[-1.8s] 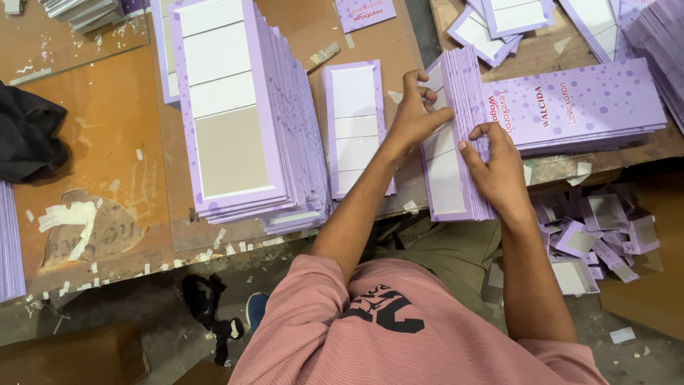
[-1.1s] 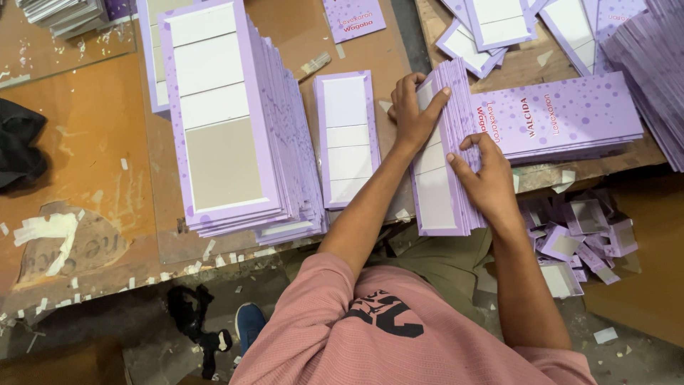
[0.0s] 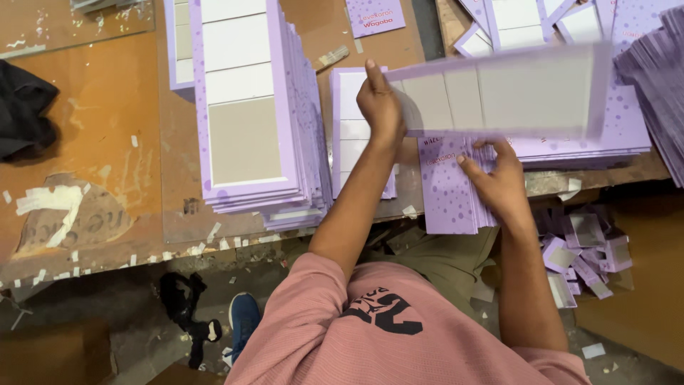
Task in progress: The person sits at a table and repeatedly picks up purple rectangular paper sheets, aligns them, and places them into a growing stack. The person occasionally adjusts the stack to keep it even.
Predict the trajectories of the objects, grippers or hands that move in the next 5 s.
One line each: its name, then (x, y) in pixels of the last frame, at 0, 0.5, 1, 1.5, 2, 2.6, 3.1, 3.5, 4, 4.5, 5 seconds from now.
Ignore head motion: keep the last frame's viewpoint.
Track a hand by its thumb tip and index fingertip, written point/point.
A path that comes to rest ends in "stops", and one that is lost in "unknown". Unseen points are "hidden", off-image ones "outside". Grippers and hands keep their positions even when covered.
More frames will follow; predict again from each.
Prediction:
thick bundle of purple sheets: (464, 171) (457, 150) (458, 149) (460, 148) (463, 146) (467, 142) (466, 144) (469, 144) (470, 144) (473, 141) (466, 142)
purple sheet with white panels: (497, 94) (402, 95) (358, 135) stops
purple sheet with white panels: (447, 176) (447, 176) (447, 176) (447, 176) (447, 176) (447, 176) (447, 176) (451, 141) (423, 152) (407, 139) (415, 150)
left hand: (374, 67)/(391, 92) (348, 154)/(354, 151) (339, 182)/(344, 176) (359, 185)/(350, 180) (349, 185)/(346, 180) (380, 200)/(380, 200) (467, 184)/(443, 157) (469, 178)/(436, 153) (423, 188)/(403, 151) (396, 188)/(371, 150) (368, 222)/(370, 191)
right hand: (463, 163)/(477, 152) (457, 162)/(474, 149) (456, 174)/(477, 151) (451, 170)/(472, 155) (454, 169)/(475, 154) (458, 162)/(479, 151) (470, 167)/(473, 155) (467, 167)/(473, 153) (472, 166)/(478, 153) (475, 163)/(487, 146) (466, 172)/(502, 138)

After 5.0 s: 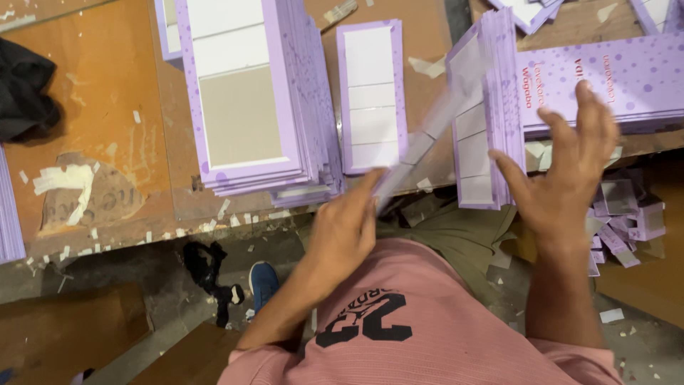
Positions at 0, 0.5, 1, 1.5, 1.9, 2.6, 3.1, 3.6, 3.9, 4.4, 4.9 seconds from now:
small stack of purple sheets: (372, 98) (372, 98) (372, 98) (373, 97) (377, 101) (414, 43) (411, 58) (386, 111) (391, 98) stops
purple sheet with white panels: (433, 128) (529, 104) (397, 104) (375, 101) (378, 103) (418, 54) (410, 65) (384, 112) (393, 96) stops
purple sheet with white panels: (470, 120) (470, 120) (470, 120) (470, 120) (470, 120) (470, 120) (470, 120) (470, 120) (470, 120) (479, 108) (480, 107)
left hand: (375, 203)/(379, 170) (333, 259)/(322, 279) (385, 186)/(355, 159) (382, 112)/(351, 95) (383, 89)/(333, 84) (384, 84)/(366, 80) (380, 91)/(371, 96) (376, 106)/(353, 101) (463, 113)/(438, 85) (500, 111)/(473, 85) (500, 113)/(472, 83)
right hand: (490, 147)/(539, 108) (520, 176)/(528, 161) (406, 128)/(409, 113) (394, 124)/(410, 107) (395, 127)/(406, 105) (411, 95)/(432, 64) (412, 104)/(438, 69) (399, 127)/(417, 117) (493, 136)/(523, 103) (512, 136)/(527, 111) (507, 137)/(529, 113)

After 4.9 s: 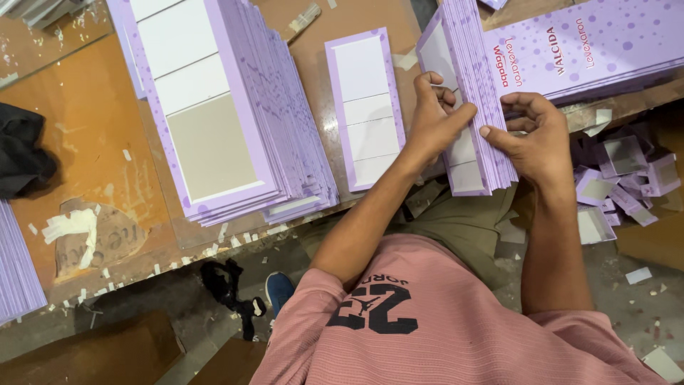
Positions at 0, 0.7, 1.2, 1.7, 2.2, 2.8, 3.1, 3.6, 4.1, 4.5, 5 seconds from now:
small stack of purple sheets: (367, 109) (367, 109) (367, 109) (359, 120) (367, 119) (382, 91) (392, 106) (368, 119) stops
purple sheet with white panels: (451, 103) (424, 105) (407, 81) (359, 112) (372, 114) (389, 87) (401, 112) (371, 115) (367, 121) stops
left hand: (472, 107)/(441, 80) (434, 100)/(406, 76) (376, 117)/(345, 98) (344, 135)/(324, 120) (359, 124)/(327, 126) (359, 119)/(347, 119) (352, 140)/(341, 124) (351, 134)/(333, 138) (429, 118)/(396, 94) (472, 108)/(439, 79) (467, 101)/(436, 73)
right hand: (483, 129)/(502, 101) (477, 165)/(512, 120) (438, 168)/(441, 134) (402, 152)/(399, 129) (383, 157)/(393, 130) (381, 148)/(400, 105) (385, 147)/(413, 96) (376, 158)/(388, 126) (463, 147)/(487, 116) (483, 143)/(494, 115) (481, 140)/(496, 115)

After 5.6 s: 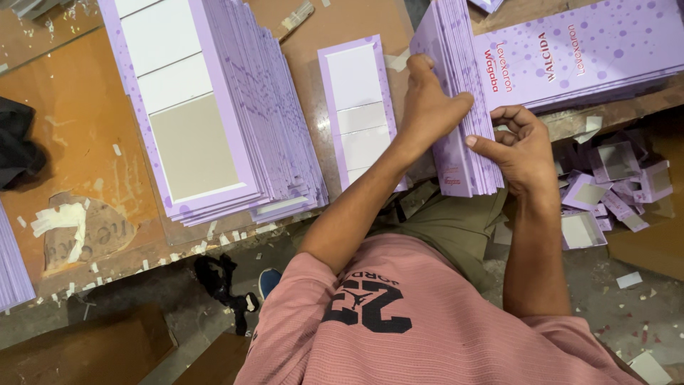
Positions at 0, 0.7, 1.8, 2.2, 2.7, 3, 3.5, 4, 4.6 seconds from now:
purple sheet with white panels: (440, 103) (354, 125) (316, 140) (316, 140) hidden hidden hidden hidden hidden
purple sheet with grey and white panels: hidden (440, 106) (428, 105) (362, 95) (359, 121) (359, 121) (359, 121) (359, 121) hidden
purple sheet with grey and white panels: hidden hidden (443, 105) (443, 105) (443, 105) (443, 102) (442, 103) (432, 108) (385, 106)
left hand: (463, 93)/(427, 63) (346, 120)/(319, 86) (445, 90)/(417, 69) (400, 83)/(353, 47) (457, 77)/(413, 39) (458, 76)/(417, 49) (458, 66)/(416, 39) (446, 97)/(404, 52) (368, 95)/(348, 54)

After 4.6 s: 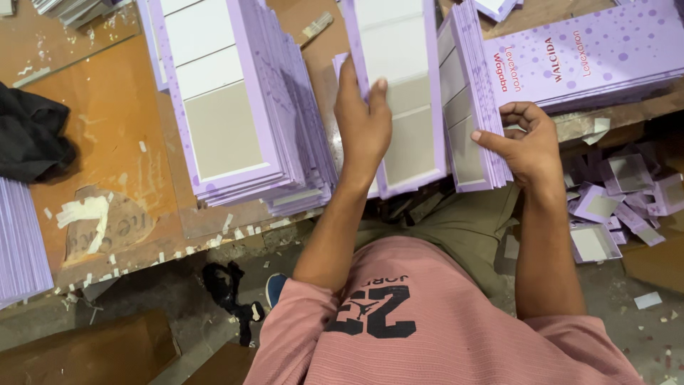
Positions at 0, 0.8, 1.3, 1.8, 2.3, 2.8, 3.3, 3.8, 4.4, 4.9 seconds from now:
thick bundle of purple sheets: (476, 96) (474, 100) (479, 97) (479, 96) (478, 95) (478, 94) (481, 96) (458, 98) stops
purple sheet with grey and white panels: (400, 91) (374, 122) (380, 124) stops
purple sheet with grey and white panels: (462, 103) (462, 103) (462, 103) (462, 103) (462, 103) (461, 102) (442, 103) (460, 83) (375, 128) (482, 97)
left hand: (384, 81)/(368, 43) (413, 159)/(416, 134) (451, 117)/(459, 101) (475, 91)/(457, 79) (475, 86)/(449, 74) (480, 82)/(452, 65) (443, 72)/(409, 59) (480, 45)/(447, 12) (357, 151)/(342, 133) (426, 186)/(425, 154)
right hand: (476, 135)/(498, 111) (481, 137)/(501, 115) (484, 135)/(504, 113) (484, 136)/(503, 115) (482, 135)/(501, 112) (482, 135)/(501, 110) (482, 132)/(511, 107) (469, 142)/(479, 113) (421, 164)/(422, 144) (443, 151)/(443, 135)

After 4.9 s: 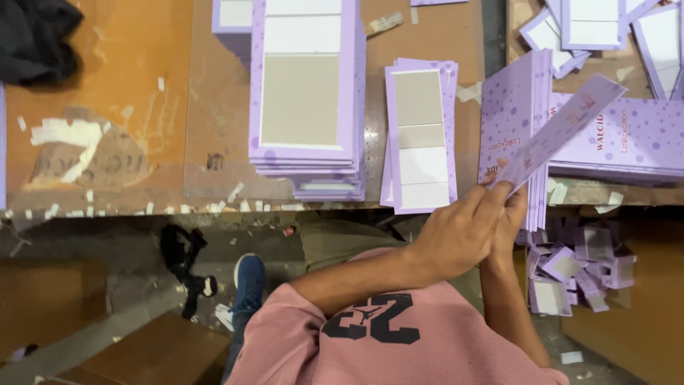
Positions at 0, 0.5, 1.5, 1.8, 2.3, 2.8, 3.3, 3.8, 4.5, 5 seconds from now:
small stack of purple sheets: (419, 136) (419, 136) (419, 136) (419, 136) (419, 136) (419, 136) (418, 137) (419, 138) (407, 125) (413, 124)
purple sheet with grey and white panels: hidden hidden (439, 94) (439, 94) (439, 94) (439, 94) (428, 137) (431, 139) (413, 109) (418, 111)
purple sheet with grey and white panels: (420, 139) (424, 141) (477, 117) (471, 131) (480, 143) (609, 182) (599, 193) (581, 182) (442, 168) (446, 166)
purple sheet with grey and white panels: (550, 141) (518, 177) (556, 170) (520, 158) (551, 173) (592, 235) (565, 244) (551, 241) (444, 140) (449, 139)
left hand: (489, 211)/(495, 180) (433, 111)/(392, 93) (472, 122)/(463, 90) (463, 122)/(451, 92) (456, 198)/(457, 193) (460, 202)/(428, 173) (451, 168)/(423, 114) (448, 161)/(409, 116) (425, 137)/(395, 120) (421, 137)/(402, 127)
right hand: (497, 181)/(497, 165) (503, 185)/(498, 175) (549, 190)/(537, 186) (537, 185)/(528, 177) (551, 183)/(537, 154) (665, 208)/(657, 179) (644, 216)/(640, 194) (619, 206)/(627, 192) (474, 155)/(457, 146) (478, 152)/(462, 146)

